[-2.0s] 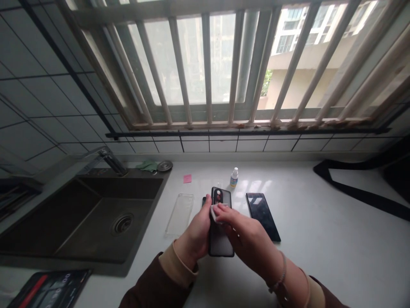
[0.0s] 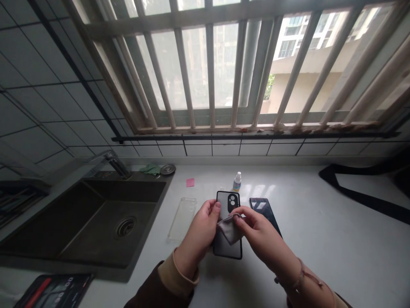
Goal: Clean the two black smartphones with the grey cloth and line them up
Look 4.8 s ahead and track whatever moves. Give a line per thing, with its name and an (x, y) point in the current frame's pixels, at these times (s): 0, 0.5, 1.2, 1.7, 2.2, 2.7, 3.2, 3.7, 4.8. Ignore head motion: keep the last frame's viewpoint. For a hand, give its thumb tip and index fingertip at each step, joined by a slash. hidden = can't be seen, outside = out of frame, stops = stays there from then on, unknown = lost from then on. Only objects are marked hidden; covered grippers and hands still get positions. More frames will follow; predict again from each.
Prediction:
black-rimmed translucent phone case: (228, 224) (238, 228) (238, 222) (237, 219) (236, 218) (248, 236) stops
grey cloth: (229, 228) (236, 225) (254, 206) (256, 204) (257, 202) (259, 199) (255, 199) (262, 185) (233, 199)
black smartphone with barcode sticker: (265, 216) (265, 216) (265, 216) (265, 216) (273, 231) (279, 230) hidden (273, 247) (251, 235)
left hand: (222, 204)/(222, 204) (218, 211)/(219, 204) (252, 256)/(251, 237) (255, 261)/(257, 243) (264, 248)/(257, 243) (262, 244)/(261, 246) (256, 225)/(259, 218) (237, 209)/(268, 231) (230, 208)/(245, 206)
right hand: (233, 216)/(229, 220) (242, 215)/(238, 219) (263, 199)/(261, 202) (264, 200)/(263, 204) (265, 200)/(263, 202) (266, 195)/(262, 193) (257, 192)/(253, 194) (269, 190)/(264, 187) (239, 210)/(231, 206)

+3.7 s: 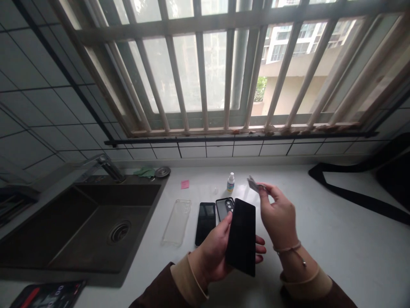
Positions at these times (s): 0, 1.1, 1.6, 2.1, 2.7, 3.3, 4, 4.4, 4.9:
grey cloth: (254, 185) (227, 200) (225, 200) (221, 210) (241, 203) (223, 213) (248, 196) (240, 198) (223, 217)
black smartphone with barcode sticker: (242, 236) (234, 231) (234, 232) (224, 222) (222, 216) (220, 217) (223, 219) (224, 220) (204, 206)
left hand: (230, 209)/(260, 229) (223, 208)/(238, 206) (225, 209)/(239, 206) (216, 203)/(232, 203) (212, 200)/(229, 201) (211, 202)/(228, 203) (219, 202)/(232, 208) (220, 203)/(231, 206) (198, 196)/(210, 198)
right hand: (261, 189)/(256, 186) (232, 209)/(224, 207) (230, 209)/(223, 202) (226, 219)/(217, 215) (248, 198)/(243, 203) (230, 219)/(221, 217) (256, 188)/(247, 191) (241, 202)/(235, 194) (231, 223)/(220, 219)

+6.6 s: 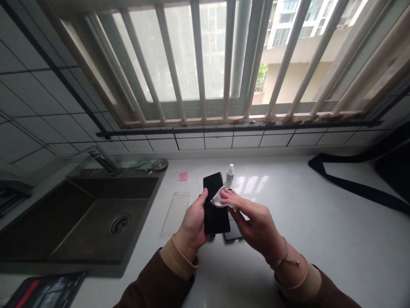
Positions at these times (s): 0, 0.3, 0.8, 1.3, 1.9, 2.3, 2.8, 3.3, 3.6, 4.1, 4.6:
grey cloth: (220, 198) (218, 214) (233, 203) (233, 192) (215, 209) (207, 218) (223, 208) (210, 216) (211, 219) (211, 223) (222, 235)
black smartphone with barcode sticker: (216, 204) (201, 195) (199, 197) (225, 228) (217, 213) (201, 200) (194, 199) (197, 201) (194, 201) (193, 203) (208, 202)
left hand: (210, 189)/(226, 190) (192, 186)/(210, 183) (186, 184)/(204, 180) (235, 207)/(235, 200) (216, 193)/(222, 197) (199, 183)/(205, 194) (188, 186)/(194, 195) (193, 187)/(201, 195) (187, 186)/(194, 193) (186, 187)/(192, 195) (202, 188)/(208, 190)
right hand: (233, 210)/(220, 202) (231, 222)/(219, 217) (241, 196)/(233, 202) (239, 192)/(231, 190) (228, 215)/(215, 213) (224, 229)/(207, 224) (228, 209)/(220, 204) (222, 228)/(210, 220) (222, 230)/(211, 223) (220, 232)/(210, 228) (231, 231)/(221, 227)

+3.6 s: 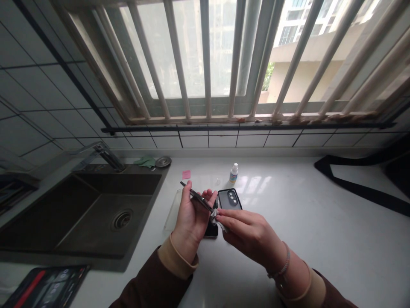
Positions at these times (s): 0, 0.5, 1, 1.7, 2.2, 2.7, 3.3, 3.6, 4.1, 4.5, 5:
grey cloth: (215, 217) (215, 222) (228, 234) (248, 189) (224, 199) (213, 235) (234, 192) (218, 214) (230, 207) (212, 227) (249, 188)
black smartphone with barcode sticker: (198, 198) (197, 200) (213, 201) (224, 213) (226, 223) (212, 204) (224, 221) (207, 204) (191, 196) (192, 198) (231, 236)
left hand: (191, 183)/(198, 191) (190, 184)/(197, 192) (207, 186)/(213, 188) (219, 191)/(235, 200) (222, 194)/(235, 195) (201, 186)/(222, 193) (219, 192)/(240, 200) (197, 186)/(217, 189) (169, 189)/(187, 175) (173, 190)/(189, 181) (231, 203)/(254, 226)
right hand: (226, 229)/(216, 221) (224, 231)/(215, 227) (236, 231)/(227, 226) (255, 190)/(247, 187) (234, 210)/(221, 198) (223, 240)/(208, 235) (242, 201)/(232, 192) (228, 222)/(216, 220) (233, 201)/(227, 207) (212, 235)/(204, 230) (257, 185)/(248, 187)

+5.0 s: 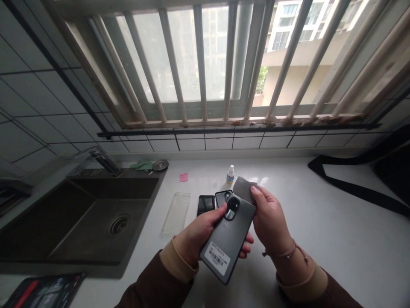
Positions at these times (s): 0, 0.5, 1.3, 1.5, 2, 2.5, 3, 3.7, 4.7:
black-rimmed translucent phone case: (223, 199) (223, 199) (223, 199) (223, 199) (223, 199) (223, 199) (227, 206) (232, 214) (229, 202)
grey cloth: (244, 189) (243, 193) (244, 185) (241, 181) (243, 185) stops
black smartphone with barcode sticker: (228, 237) (216, 221) (213, 210) (213, 211) (213, 210) (218, 211) (226, 213) (218, 208) (218, 210)
left hand: (227, 204)/(249, 226) (215, 194)/(234, 211) (205, 188)/(222, 197) (206, 188)/(223, 198) (204, 189)/(223, 198) (220, 197)/(217, 189) (219, 200)/(222, 194) (210, 197)/(214, 192) (215, 194)/(218, 198)
right hand: (252, 186)/(244, 188) (250, 189)/(243, 192) (245, 180)/(243, 181) (240, 177)/(238, 179) (246, 178)/(251, 174) (225, 203)/(218, 205) (235, 195)/(219, 202) (240, 207)/(241, 211) (234, 198)/(233, 190)

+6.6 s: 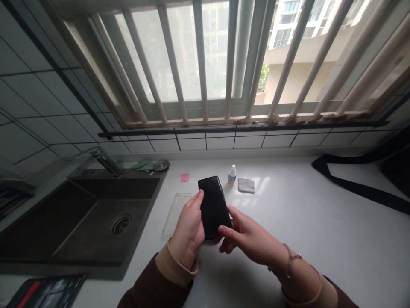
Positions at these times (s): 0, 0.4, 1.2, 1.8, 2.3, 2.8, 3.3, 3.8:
black-rimmed translucent phone case: (215, 208) (215, 206) (215, 205) (234, 215) (234, 222) (234, 223) stops
black smartphone with barcode sticker: (215, 207) (215, 206) (215, 205) (234, 215) (234, 222) (234, 223) stops
black smartphone: (210, 219) (210, 219) (210, 219) (210, 219) (210, 219) (209, 218) (213, 211) (231, 209)
left hand: (205, 189)/(211, 194) (205, 188)/(209, 190) (204, 189)/(209, 188) (213, 195)/(211, 191) (218, 214)/(208, 198) (214, 217)/(200, 193) (220, 206)/(198, 187) (207, 196)/(206, 189)
right hand: (217, 229)/(215, 213) (217, 224)/(216, 223) (217, 222)/(218, 217) (238, 200)/(243, 213) (238, 206)/(242, 217) (239, 209)/(243, 211) (224, 209)/(224, 209) (233, 197)/(223, 197)

